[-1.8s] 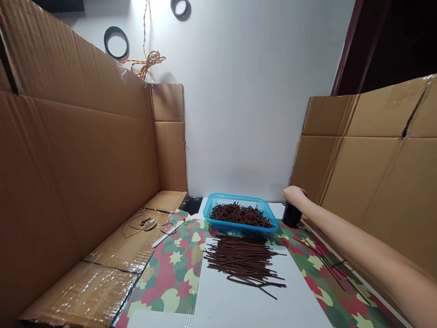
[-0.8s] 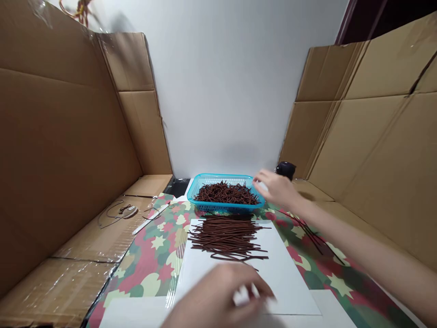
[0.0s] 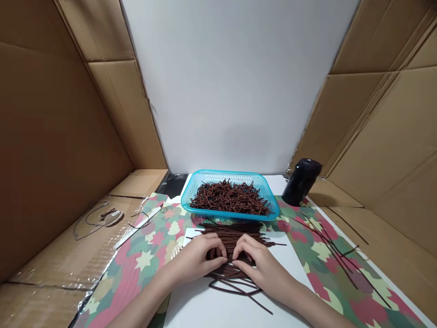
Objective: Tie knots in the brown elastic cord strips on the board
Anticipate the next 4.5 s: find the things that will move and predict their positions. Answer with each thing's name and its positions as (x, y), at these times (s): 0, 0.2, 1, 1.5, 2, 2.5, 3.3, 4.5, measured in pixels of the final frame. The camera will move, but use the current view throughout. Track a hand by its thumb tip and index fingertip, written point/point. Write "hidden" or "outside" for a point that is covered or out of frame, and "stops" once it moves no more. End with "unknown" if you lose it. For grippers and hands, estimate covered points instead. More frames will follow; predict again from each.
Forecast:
brown elastic cord strip: (229, 261) (232, 256) (234, 249) (241, 243) (240, 227) (236, 223) (238, 231) (240, 229)
left hand: (226, 259)/(226, 260) (227, 255)/(227, 257) (225, 242)/(222, 254) (227, 246)/(225, 255) (228, 227)/(234, 228) (233, 222)/(235, 226) (239, 229)/(239, 231) (240, 232)/(238, 230)
right hand: (237, 259)/(236, 261) (241, 254)/(240, 259) (246, 262)/(249, 265) (262, 247)/(258, 247) (252, 229)/(249, 234) (244, 226)/(243, 227) (240, 232)/(244, 231) (242, 228)/(246, 227)

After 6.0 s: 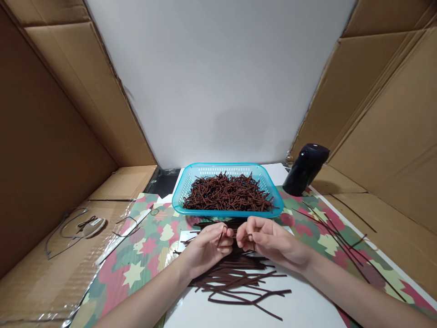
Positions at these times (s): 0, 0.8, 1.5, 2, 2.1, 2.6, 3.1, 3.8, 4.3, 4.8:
brown elastic cord strip: (234, 235) (241, 232) (236, 233) (237, 234) (237, 233) (239, 230) (245, 234) (238, 246) (238, 244) (238, 232)
left hand: (224, 229)/(225, 233) (236, 236)/(242, 235) (232, 230)/(234, 232) (234, 232)/(234, 230) (234, 231)/(234, 227) (238, 228)/(239, 228) (242, 239)/(243, 235) (236, 243)/(242, 248) (236, 245)/(240, 254) (237, 234)/(229, 238)
right hand: (253, 236)/(252, 238) (247, 226)/(245, 226) (244, 234)/(242, 230) (241, 236)/(241, 233) (241, 235)/(241, 232) (241, 233)/(245, 231) (245, 237)/(252, 231) (243, 243)/(248, 234) (242, 240)/(250, 233) (247, 230)/(245, 225)

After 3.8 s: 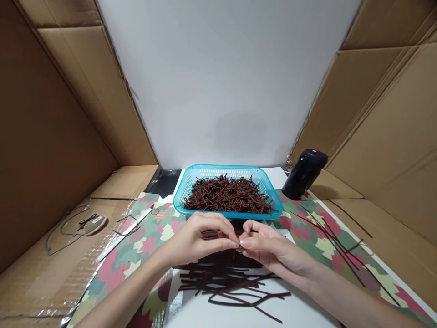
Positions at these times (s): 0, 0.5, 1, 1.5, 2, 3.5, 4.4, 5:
brown elastic cord strip: (239, 245) (239, 243) (240, 231) (245, 240) (245, 241) (244, 250) (246, 246) (241, 228)
left hand: (237, 242)/(243, 247) (237, 245)/(241, 253) (238, 234)/(231, 238) (245, 239)/(236, 240) (246, 240)/(240, 241) (221, 219)/(213, 234) (247, 248)/(244, 250) (239, 227)/(236, 231)
right hand: (244, 243)/(249, 234) (243, 239)/(251, 234) (248, 230)/(246, 226) (251, 244)/(252, 238) (258, 246)/(253, 247) (260, 249)/(272, 241) (255, 244)/(262, 241) (244, 230)/(245, 227)

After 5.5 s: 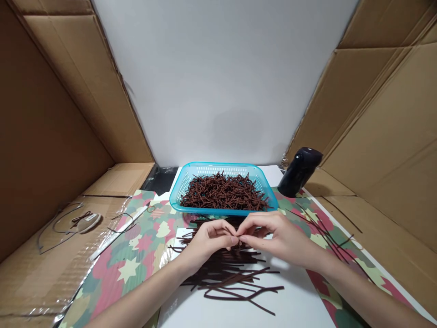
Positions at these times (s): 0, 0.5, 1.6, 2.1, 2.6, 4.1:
brown elastic cord strip: hidden hidden hidden hidden (231, 283) (237, 263)
left hand: (240, 240)/(237, 238) (235, 245)/(234, 240) (200, 191)/(203, 181) (206, 205)/(213, 205) (224, 284)/(228, 283) (221, 265)/(213, 278)
right hand: (242, 237)/(238, 241) (241, 245)/(238, 244) (250, 229)/(247, 231) unknown

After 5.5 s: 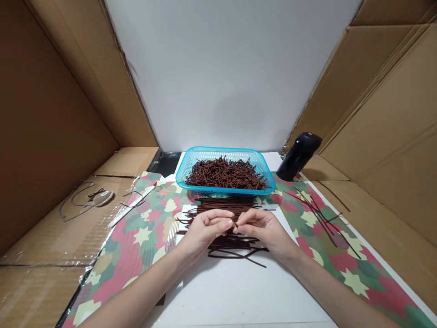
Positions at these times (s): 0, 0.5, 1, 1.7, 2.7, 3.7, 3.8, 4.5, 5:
brown elastic cord strip: (235, 225) (236, 226) (236, 224) (234, 232) (237, 246) (236, 236) (235, 236) (237, 221) (238, 220)
left hand: (233, 224)/(233, 219) (236, 228)/(233, 229) (233, 226)/(234, 227) (235, 232)/(235, 239) (234, 247)/(227, 255) (237, 240)/(231, 236) (237, 242)/(231, 237) (232, 221)/(235, 220) (231, 219)/(229, 220)
right hand: (237, 230)/(239, 226) (235, 229)/(242, 228) (239, 220)/(237, 217) (239, 229)/(238, 228) (243, 239)/(251, 238) (239, 228)/(250, 233) (240, 230)/(250, 234) (239, 224)/(238, 227) (240, 221)/(240, 227)

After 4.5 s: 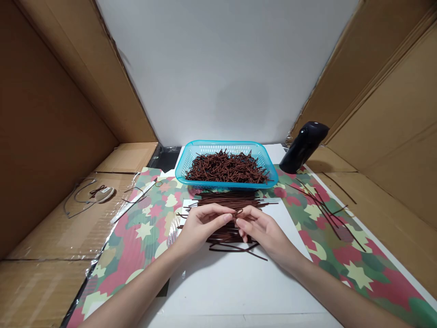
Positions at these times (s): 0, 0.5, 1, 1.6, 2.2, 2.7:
brown elastic cord strip: (236, 216) (238, 215) (234, 218) (237, 224) stops
left hand: (232, 216)/(235, 215) (230, 214)/(229, 215) (233, 218)/(230, 218) (238, 224)/(234, 229) (234, 222)/(230, 225) (236, 229)/(232, 228)
right hand: (239, 220)/(238, 222) (240, 216)/(240, 222) (238, 224)/(237, 221) (239, 231)/(238, 232) (240, 225)/(239, 224) (238, 227)/(239, 220)

